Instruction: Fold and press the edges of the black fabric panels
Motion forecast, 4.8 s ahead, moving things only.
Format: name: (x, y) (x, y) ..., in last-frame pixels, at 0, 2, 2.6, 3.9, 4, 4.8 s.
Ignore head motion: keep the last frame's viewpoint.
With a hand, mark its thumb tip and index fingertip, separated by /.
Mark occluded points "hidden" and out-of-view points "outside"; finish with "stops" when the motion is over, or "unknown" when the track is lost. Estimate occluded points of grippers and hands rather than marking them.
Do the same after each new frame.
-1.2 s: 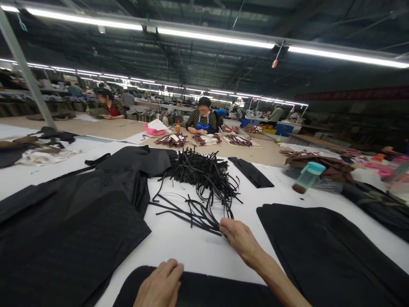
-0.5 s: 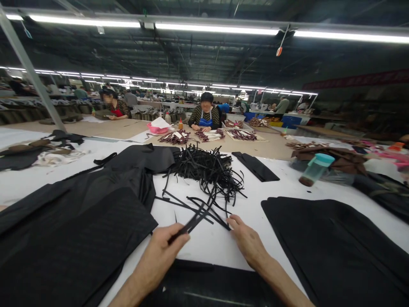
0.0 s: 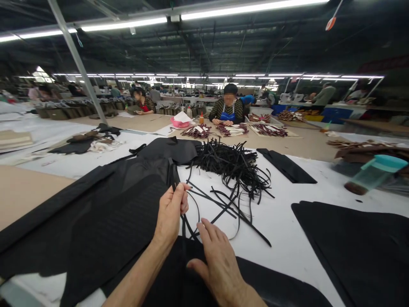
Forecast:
thin black strip: (181, 209) (209, 277) outside (237, 294) (238, 296) (233, 292)
thin black strip: (179, 200) (185, 284) outside (179, 267) (181, 267) (183, 265)
left hand: (184, 185)/(189, 190) (198, 285)/outside outside (184, 266)/(184, 276) (184, 266)/(183, 276) (190, 266)/(183, 278)
right hand: (191, 263)/(194, 226) (240, 284)/(231, 272) outside unknown

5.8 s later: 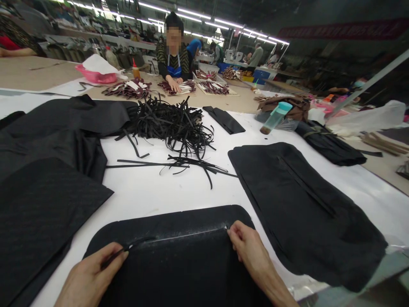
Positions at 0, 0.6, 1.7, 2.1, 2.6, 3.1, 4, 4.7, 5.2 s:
thin black strip: hidden (93, 265) outside outside outside outside outside outside (153, 258)
right hand: (230, 230)/(233, 240) (228, 232)/(232, 240) (238, 236)/(231, 231) (200, 257)/(183, 245) (213, 256)/(194, 245) (220, 249)/(200, 237) (217, 260)/(210, 249) (216, 243)/(227, 255) (218, 219)/(224, 227)

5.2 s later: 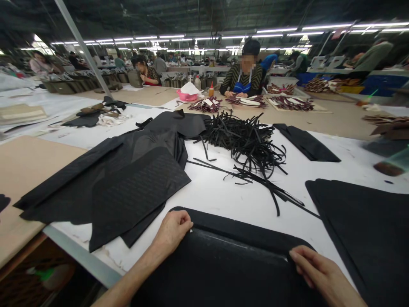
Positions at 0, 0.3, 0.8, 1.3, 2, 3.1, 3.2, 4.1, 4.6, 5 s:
left hand: (191, 224)/(189, 229) (188, 220)/(190, 224) (195, 218)/(197, 224) (189, 223)/(189, 230) (190, 222)/(188, 229) unknown
right hand: (287, 252)/(293, 267) (287, 252)/(292, 267) (290, 251)/(296, 268) (284, 249)/(294, 269) (282, 247)/(292, 264) (291, 252)/(295, 263) (292, 252)/(294, 263) (246, 257)/(235, 239) (256, 264)/(244, 246) (257, 268)/(240, 242)

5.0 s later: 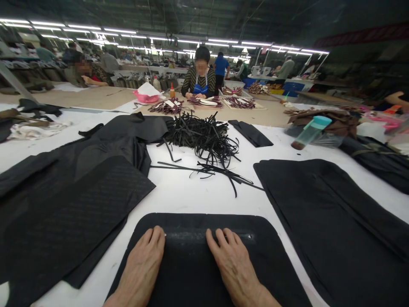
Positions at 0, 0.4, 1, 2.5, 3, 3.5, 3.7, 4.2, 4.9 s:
curved thin black strip: (230, 177) (230, 177) (230, 177) (230, 177) (230, 177) (223, 180) (206, 204) (192, 213) (205, 186)
left hand: (147, 248)/(161, 233) (182, 246)/(198, 232) (184, 246)/(201, 231) (174, 247)/(193, 233) unknown
right hand: (223, 248)/(208, 231) (219, 249)/(207, 231) (247, 250)/(236, 231) (241, 245)/(226, 233) (255, 226)/(243, 228) (233, 205)/(227, 209) (219, 234)/(214, 236) (233, 210)/(231, 219) (213, 221)/(214, 221)

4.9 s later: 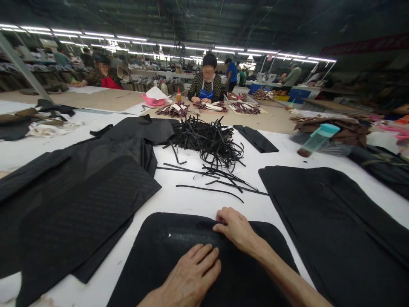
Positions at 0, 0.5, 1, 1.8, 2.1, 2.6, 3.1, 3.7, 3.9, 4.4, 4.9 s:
black fabric panel with slit: (208, 264) (211, 266) (210, 271) (214, 268) (213, 269) (212, 273) (207, 273) (205, 271) stops
left hand: (208, 283)/(224, 266) (204, 280)/(223, 264) (216, 258)/(230, 253) (238, 254)/(244, 264) (233, 249)/(239, 254) (222, 245)/(225, 253) (210, 244)/(213, 249) (184, 242)/(188, 249) (169, 239)/(177, 242) (179, 241)/(187, 243) (191, 240)/(193, 248)
right hand: (217, 225)/(219, 224) (227, 227)/(229, 233) (237, 220)/(235, 227) (254, 229)/(243, 224) (257, 226)/(246, 215) (252, 243)/(246, 251) (256, 246)/(244, 248) (227, 246)/(223, 253) (228, 245)/(220, 251) (224, 246)/(214, 247) (211, 242)/(208, 247)

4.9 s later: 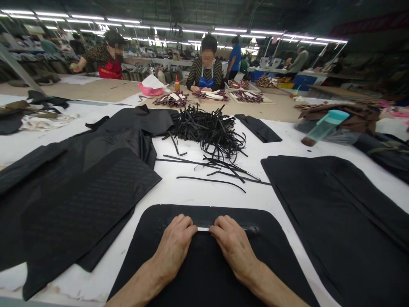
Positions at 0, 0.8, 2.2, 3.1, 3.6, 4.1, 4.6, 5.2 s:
left hand: (193, 230)/(196, 237) (192, 245)/(205, 235) (192, 246)/(202, 235) (160, 238)/(172, 234) (169, 243)/(182, 237) (164, 245)/(174, 241) (170, 250)/(188, 240) (164, 249)/(187, 239)
right hand: (214, 232)/(210, 236) (222, 243)/(217, 240) (223, 244)/(211, 234) (228, 247)/(212, 234) (215, 246)/(200, 235) (209, 246)/(196, 237) (205, 248)/(197, 233) (259, 249)/(245, 236)

